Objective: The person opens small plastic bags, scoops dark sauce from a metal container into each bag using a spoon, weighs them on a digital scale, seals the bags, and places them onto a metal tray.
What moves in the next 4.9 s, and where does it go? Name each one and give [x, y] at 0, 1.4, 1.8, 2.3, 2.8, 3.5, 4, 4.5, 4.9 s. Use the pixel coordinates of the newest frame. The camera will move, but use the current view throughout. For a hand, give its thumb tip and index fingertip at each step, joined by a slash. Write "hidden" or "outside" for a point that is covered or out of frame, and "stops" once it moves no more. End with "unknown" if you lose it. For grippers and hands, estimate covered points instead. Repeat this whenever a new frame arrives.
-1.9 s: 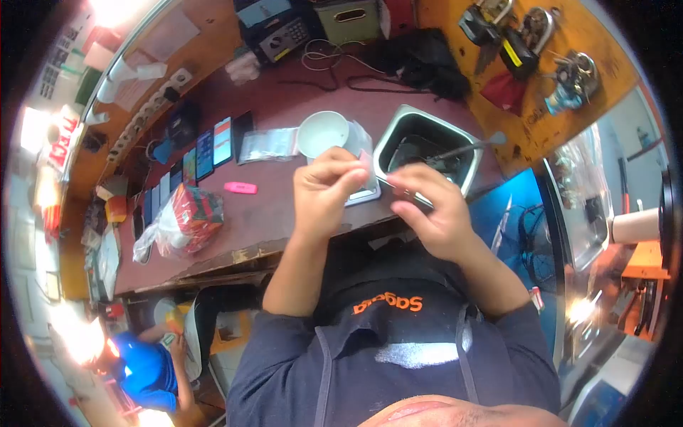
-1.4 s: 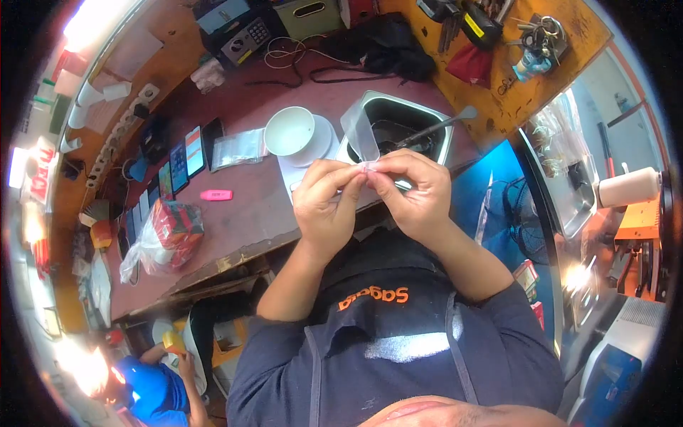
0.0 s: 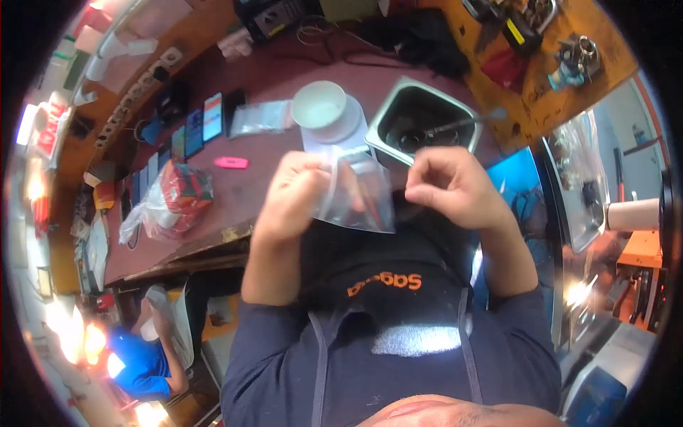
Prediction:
small clear zip bag: [355, 194] [406, 192] [382, 144] [367, 129] [358, 122] [379, 110] [403, 122] [419, 122] [419, 122]
long dark serving spoon: [448, 127] [448, 127] [455, 126] [445, 121] [441, 136] [471, 144] [477, 141] [485, 119] [466, 133]
left hand: [331, 178]/[352, 202] [401, 206]/[408, 182] [390, 169]/[373, 127] [378, 152]/[353, 102] [375, 143]/[340, 89] [390, 126]/[358, 72] [417, 136]/[397, 95] [433, 128]/[407, 79] [434, 125]/[404, 80]
right hand: [410, 198]/[408, 185] [440, 189]/[444, 179] [486, 119]/[490, 110] [458, 133]/[454, 122] [463, 126]/[456, 122] [511, 159]/[509, 155] [516, 158]/[521, 160] [540, 154]/[553, 151] [513, 191]/[529, 191]

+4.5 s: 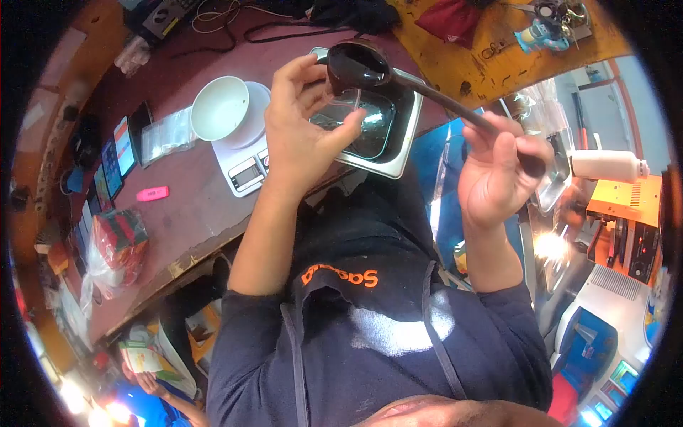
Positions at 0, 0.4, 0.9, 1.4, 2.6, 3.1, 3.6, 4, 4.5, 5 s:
small clear zip bag: [339, 109] [331, 114] [319, 116] [326, 113] [220, 127] [216, 112] [211, 97] [247, 131] [344, 157] [521, 209]
long dark serving spoon: [429, 93] [400, 121] [398, 104] [438, 80] [393, 104] stops
left hand: [359, 113]/[315, 56] [360, 112]/[310, 59] [360, 119]/[310, 60] [362, 120]/[314, 64] [235, 91]/[192, 56] [259, 99]/[233, 96] [196, 93]/[198, 106] [186, 133]/[192, 125] [339, 176]/[344, 151] [500, 184]/[503, 189]
right hand: [509, 139]/[527, 135] [476, 200]/[500, 209] [493, 190]/[517, 189] [524, 135]/[534, 131] [462, 180]/[462, 175] [429, 190]/[430, 184] [396, 222]/[403, 210] [266, 150]/[274, 102] [374, 147]/[369, 131] [520, 208]/[525, 206]

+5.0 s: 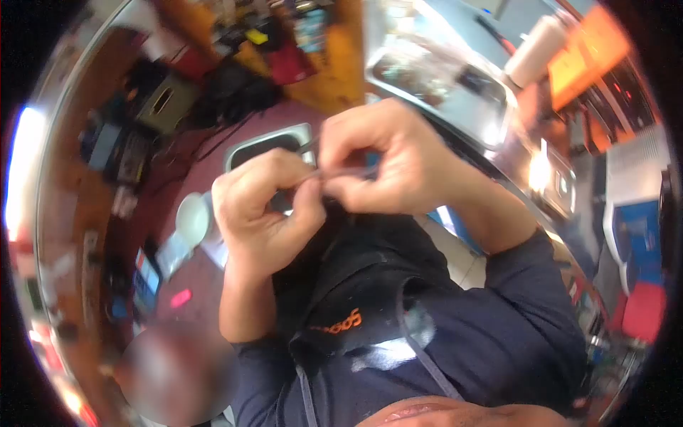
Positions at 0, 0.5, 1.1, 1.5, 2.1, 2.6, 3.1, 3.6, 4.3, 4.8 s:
small clear zip bag: [336, 184] [463, 110] [472, 76] [472, 77] [486, 79] [471, 81] stops
small clear zip bag: hidden hidden hidden hidden hidden [175, 245] [166, 251] [210, 262] [222, 261] [249, 259]
left hand: [305, 181]/[301, 184] [325, 167]/[311, 156] [202, 243]/[204, 239] [196, 258]/[200, 255] [181, 279]/[175, 282] [189, 234]/[186, 235] [160, 258]/[163, 253] [201, 268]/[198, 264] [245, 261]/[228, 264] [246, 264]/[242, 266]
right hand: [335, 184]/[342, 177] [469, 98]/[471, 98] [477, 61]/[479, 59] [474, 63]/[477, 63] [481, 60]/[488, 59] [465, 82]/[468, 70] [350, 191]/[346, 185] [227, 275]/[215, 267] [240, 264]/[239, 255] [249, 262]/[253, 258]

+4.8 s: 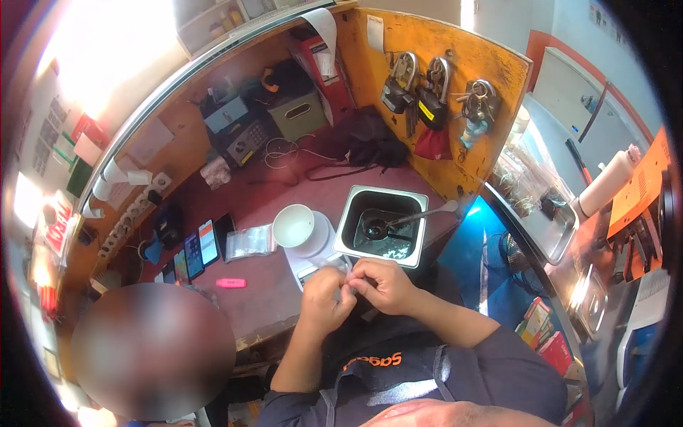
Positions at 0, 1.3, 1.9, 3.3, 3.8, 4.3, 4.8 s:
small clear zip bag: [352, 280] [351, 283] [366, 281] [335, 192] [340, 194] [355, 206] [363, 216]
long dark serving spoon: [411, 218] [411, 218] [411, 218] [398, 235] [419, 226] [424, 223] [412, 201]
left hand: [345, 282]/[342, 282] [356, 311]/[323, 241] [365, 295]/[349, 283] [351, 210]/[335, 165] [354, 212]/[338, 170] [365, 223]/[352, 182] [371, 227]/[359, 189]
right hand: [352, 281]/[355, 280] [370, 283]/[364, 275] [386, 274]/[376, 263] [420, 232]/[416, 228] [439, 230]/[441, 226] [444, 229]/[446, 224] [434, 211]/[436, 204]

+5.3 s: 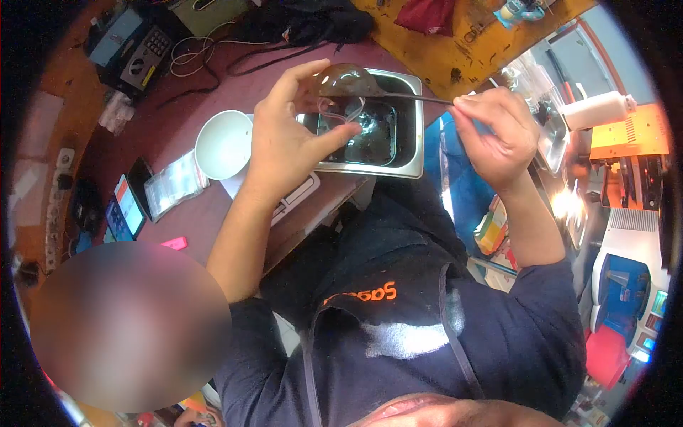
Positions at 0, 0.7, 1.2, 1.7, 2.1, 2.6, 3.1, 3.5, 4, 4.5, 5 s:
small clear zip bag: [339, 111] [340, 111] [308, 96] [235, 137] [226, 160] [225, 139] [225, 114] [241, 155] [236, 175] [260, 209] [345, 240]
long dark serving spoon: [403, 96] [413, 84] [409, 95] [395, 100] stops
left hand: [356, 129]/[329, 66] [360, 131]/[329, 68] [328, 117]/[286, 47] [248, 137]/[219, 91] [232, 126]/[210, 116] [254, 131]/[231, 137] [211, 115]/[209, 113] [219, 148]/[216, 133] [230, 181]/[241, 159] [235, 208]/[233, 209] [339, 227]/[336, 222]
right hand: [456, 107]/[461, 103] [453, 110]/[457, 98] [454, 107]/[453, 96] [460, 89]/[463, 74] [504, 129]/[506, 123] [501, 131]/[502, 126] [465, 121]/[467, 106] [238, 150]/[252, 130] [238, 173]/[252, 160] [281, 214]/[293, 200] [377, 242]/[378, 230]

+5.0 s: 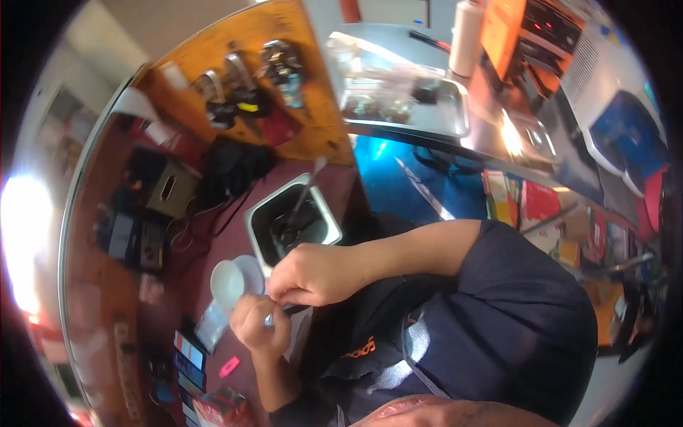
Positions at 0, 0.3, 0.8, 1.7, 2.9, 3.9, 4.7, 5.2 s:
small clear zip bag: [280, 311] [386, 163] [423, 93] hidden hidden hidden hidden hidden
small clear zip bag: hidden hidden hidden [214, 319] [211, 319] [271, 315] [293, 340] [272, 334]
left hand: [283, 306]/[275, 303] [274, 306]/[259, 294] [237, 318]/[230, 312] [203, 316]/[200, 317] [202, 325]/[204, 323] [270, 326]/[271, 325] [278, 355]/[292, 346] [272, 358]/[216, 328]
right hand: [289, 304]/[289, 297] [390, 145]/[390, 147] [419, 79]/[421, 79] [440, 140]/[441, 150] [355, 307]/[354, 300] [278, 324]/[283, 317] [299, 324]/[307, 319] [294, 318]/[297, 323]

